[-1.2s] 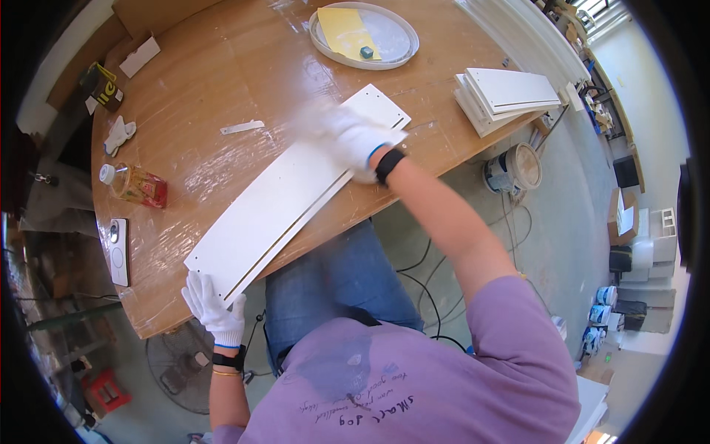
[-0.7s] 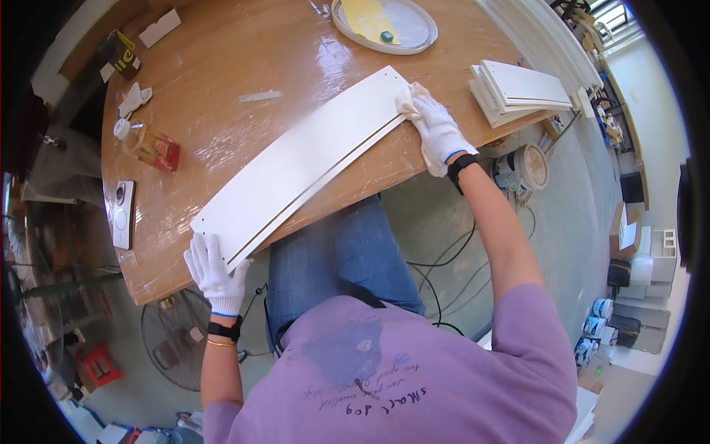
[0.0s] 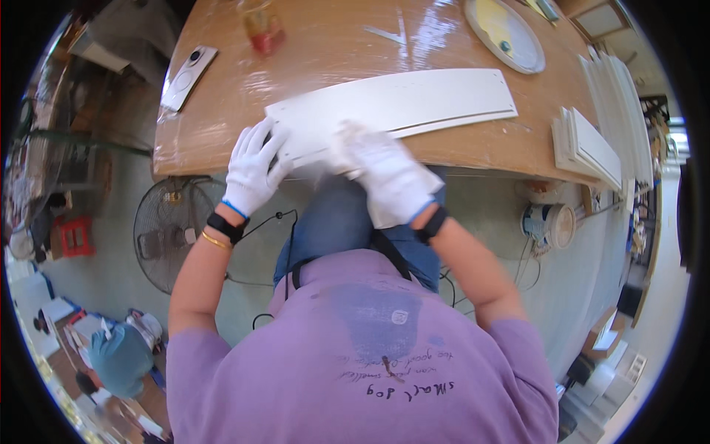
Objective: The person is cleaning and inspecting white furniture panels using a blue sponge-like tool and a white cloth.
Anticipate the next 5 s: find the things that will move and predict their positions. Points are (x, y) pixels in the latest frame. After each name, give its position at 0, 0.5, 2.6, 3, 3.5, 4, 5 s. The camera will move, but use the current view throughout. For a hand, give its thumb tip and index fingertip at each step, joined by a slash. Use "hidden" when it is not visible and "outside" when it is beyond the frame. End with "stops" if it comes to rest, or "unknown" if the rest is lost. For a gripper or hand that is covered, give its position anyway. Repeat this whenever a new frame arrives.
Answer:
long white grooved panel: (394, 105) (389, 107) (388, 110) (413, 104) (400, 110) (393, 104) (394, 110)
white cloth: (353, 153) (299, 163) (490, 98) (395, 100) (540, 111) (551, 106) (551, 106)
small blue sponge tool: (505, 47) (505, 47) (505, 47) (505, 47) (505, 47) (505, 47) (501, 73)
left hand: (283, 159)/(279, 129) (279, 136)/(286, 117) (310, 159)/(312, 164) (284, 164)/(292, 175) (281, 163)/(289, 171) (261, 148)/(262, 140) (266, 147)/(266, 151)
right hand: (364, 171)/(354, 144) (320, 182)/(303, 159) (495, 90)/(497, 82) (379, 119)/(364, 102) (528, 104)/(531, 95) (508, 54)/(514, 51) (501, 75)/(503, 76)

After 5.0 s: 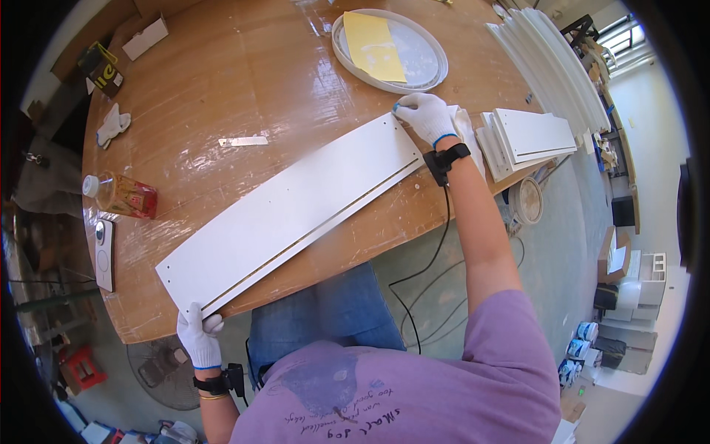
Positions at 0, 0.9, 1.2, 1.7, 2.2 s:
long white grooved panel: (292, 208) (293, 207) (290, 211) (292, 212) (282, 222)
small blue sponge tool: (395, 108) (401, 107) (385, 110) (393, 104) (334, 136)
right hand: (397, 109)/(400, 106) (401, 109)/(403, 102) (389, 111)/(391, 106) (398, 107)/(399, 99) (342, 137)/(344, 128)

